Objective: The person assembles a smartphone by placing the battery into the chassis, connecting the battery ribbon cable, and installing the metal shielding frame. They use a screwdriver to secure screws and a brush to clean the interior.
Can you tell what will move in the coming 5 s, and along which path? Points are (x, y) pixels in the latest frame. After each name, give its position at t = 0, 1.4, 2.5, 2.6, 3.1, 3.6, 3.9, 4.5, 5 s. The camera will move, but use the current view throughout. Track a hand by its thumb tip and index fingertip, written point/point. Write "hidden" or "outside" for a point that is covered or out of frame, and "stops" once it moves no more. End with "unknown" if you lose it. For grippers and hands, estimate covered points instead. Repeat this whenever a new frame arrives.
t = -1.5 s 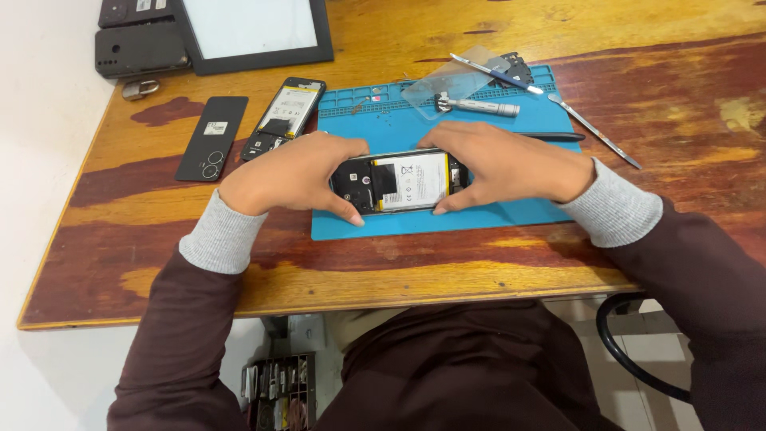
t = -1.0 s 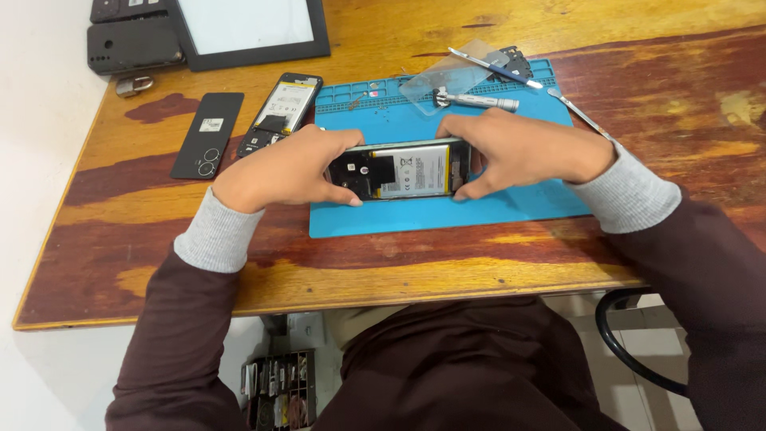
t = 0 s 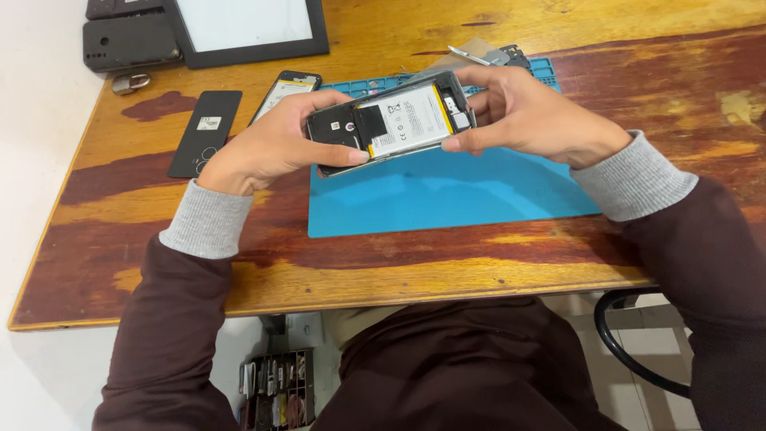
open smartphone chassis with white battery: (390, 123) (397, 83) (388, 89) (389, 89) (399, 122) (406, 171) (406, 178) stops
left hand: (361, 162)/(367, 119) (370, 122)/(344, 47) (385, 133)/(343, 70) (387, 133)/(341, 69) (387, 162)/(353, 82) (389, 214)/(357, 154) (391, 218)/(367, 157) (401, 215)/(390, 157) (402, 215)/(395, 160)
right hand: (452, 150)/(435, 86) (459, 100)/(438, 51) (464, 82)/(441, 41) (463, 84)/(443, 43) (454, 140)/(455, 106) (452, 175)/(450, 141) (456, 186)/(456, 148) (467, 210)/(446, 147) (466, 207)/(443, 145)

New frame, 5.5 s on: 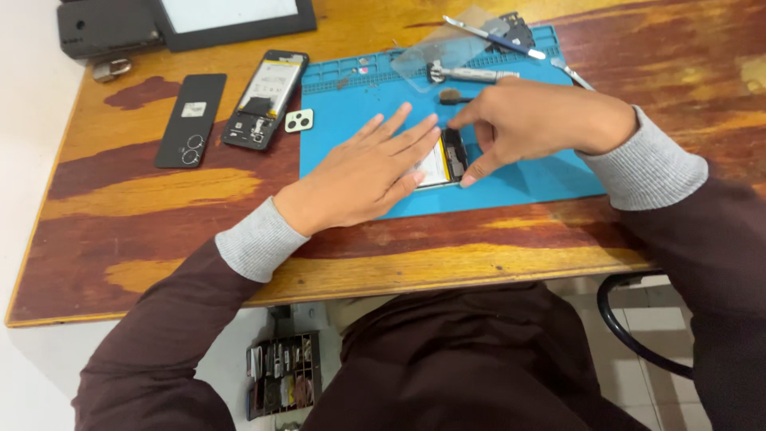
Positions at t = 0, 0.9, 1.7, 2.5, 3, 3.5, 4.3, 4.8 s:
silver precision screwdriver: (479, 75) (479, 75) (479, 75) (481, 81) (485, 89) (475, 90) (446, 48) (450, 46)
left hand: (417, 180)/(434, 135) (419, 183)/(455, 150) (429, 188)/(455, 150) (372, 96)/(379, 77) (380, 102)/(375, 93) (386, 76)/(374, 81) (375, 37)/(378, 63) (379, 40)/(384, 65)
right hand: (467, 190)/(450, 127) (471, 170)/(456, 136) (475, 188)/(460, 180) (510, 85)/(505, 66) (485, 96)/(479, 77) (480, 92)/(487, 80) (452, 61)/(455, 47) (452, 60)/(457, 47)

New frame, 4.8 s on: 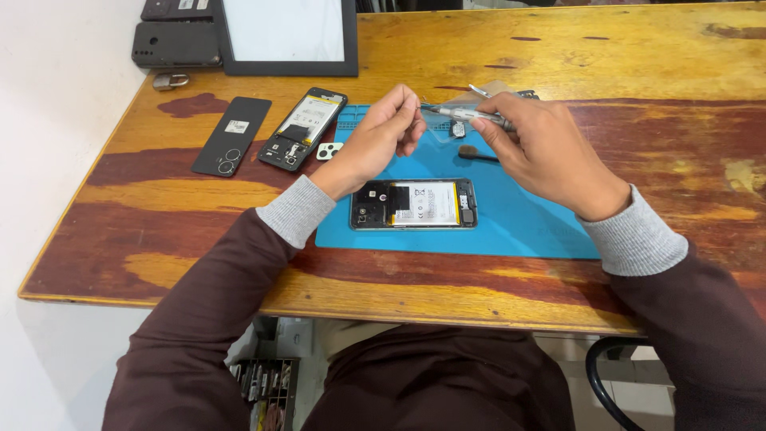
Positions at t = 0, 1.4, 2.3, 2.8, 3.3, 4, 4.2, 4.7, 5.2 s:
silver precision screwdriver: (476, 116) (508, 121) (506, 120) (510, 116) (514, 110) (493, 151) (492, 152) (489, 160) (502, 163)
left hand: (413, 98)/(414, 119) (429, 109)/(430, 135) (432, 111)/(432, 137) (435, 116)/(435, 140) (461, 157)/(455, 165) (475, 250)/(471, 209) (474, 250)/(470, 209) (473, 250)/(468, 207) (476, 236)/(478, 201)
right hand: (476, 125)/(481, 115) (497, 127)/(502, 111) (489, 129)/(495, 111) (495, 128)/(500, 103) (500, 120)/(526, 81) (479, 166)/(480, 126) (479, 168)/(484, 131) (482, 181)/(480, 159) (486, 180)/(493, 166)

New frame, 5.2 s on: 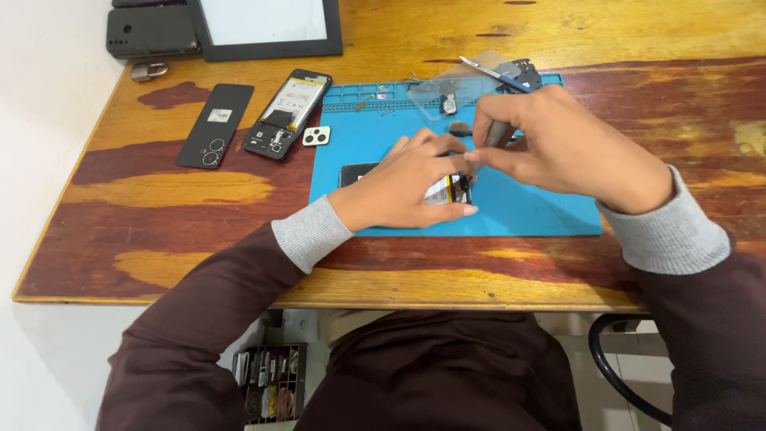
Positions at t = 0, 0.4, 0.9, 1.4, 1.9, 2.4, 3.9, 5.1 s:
silver precision screwdriver: (491, 141) (487, 147) hidden hidden hidden (470, 156) (513, 133) (514, 123)
left hand: (469, 220)/(470, 183) (466, 217)/(466, 194) (467, 215)/(472, 191) (467, 216)/(464, 196) (462, 217)/(463, 195) (461, 225)/(461, 163) (457, 222)/(466, 183) (454, 220)/(455, 171)
right hand: (476, 160)/(483, 145) (466, 165)/(475, 153) (470, 166)/(484, 144) (472, 169)/(475, 153) (459, 157)/(485, 134) (482, 167)/(471, 141) (499, 155)/(520, 136) (501, 147)/(520, 115)

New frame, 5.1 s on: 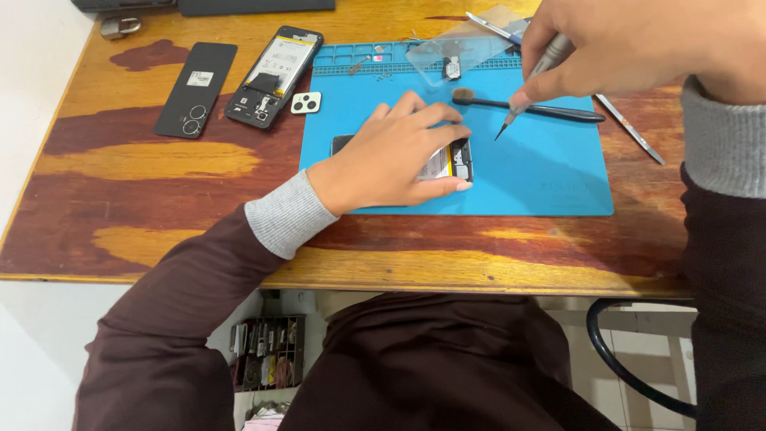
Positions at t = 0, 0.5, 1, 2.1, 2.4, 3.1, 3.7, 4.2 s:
silver precision screwdriver: (535, 79) (549, 61) (547, 60) (513, 61) (514, 57) (486, 31) stops
left hand: (462, 191)/(464, 136) (376, 64)/(378, 55) (379, 87)/(374, 80) (402, 56)/(402, 86) (407, 51)/(413, 82) (409, 55)/(414, 82) (427, 68)/(424, 85) (421, 69)/(429, 78)
right hand: (518, 108)/(542, 69) (539, 74)/(545, 50) (536, 75)/(551, 52) (504, 82)/(521, 52) (502, 79)/(510, 51) (479, 44)/(485, 26) stops

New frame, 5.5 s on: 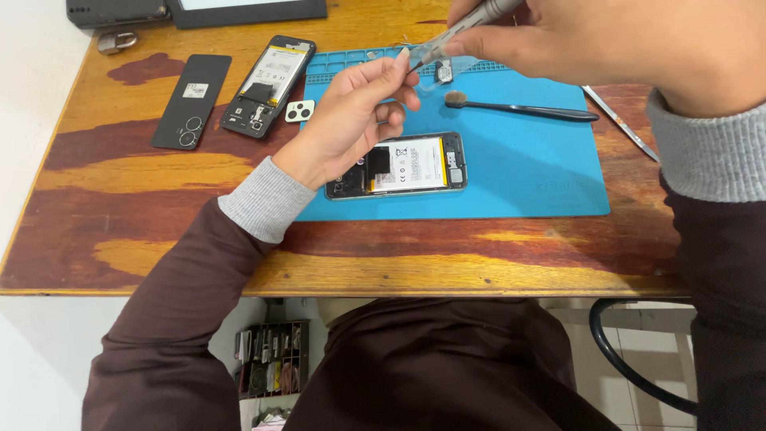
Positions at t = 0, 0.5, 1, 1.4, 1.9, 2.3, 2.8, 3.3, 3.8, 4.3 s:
silver precision screwdriver: (461, 29) (461, 28) (466, 31) (475, 76) (472, 82) (471, 81) (469, 82) (471, 84) (472, 89) (465, 96)
left hand: (400, 60)/(412, 86) (400, 61)/(414, 86) (411, 73)/(416, 89) (452, 158)/(450, 125) (452, 201)/(452, 129) (453, 197)/(454, 130) (455, 194)/(454, 129) (453, 192)/(454, 130) (444, 177)/(445, 106) (363, 65)/(359, 59)
right hand: (455, 55)/(466, 24) (455, 51)/(463, 20) (459, 52)/(463, 26) (477, 87)/(472, 60) (470, 99)/(463, 72) (470, 101)/(463, 71) (470, 101)/(455, 78) (475, 102)/(458, 83) (464, 99)/(475, 81) (462, 93)/(493, 57)

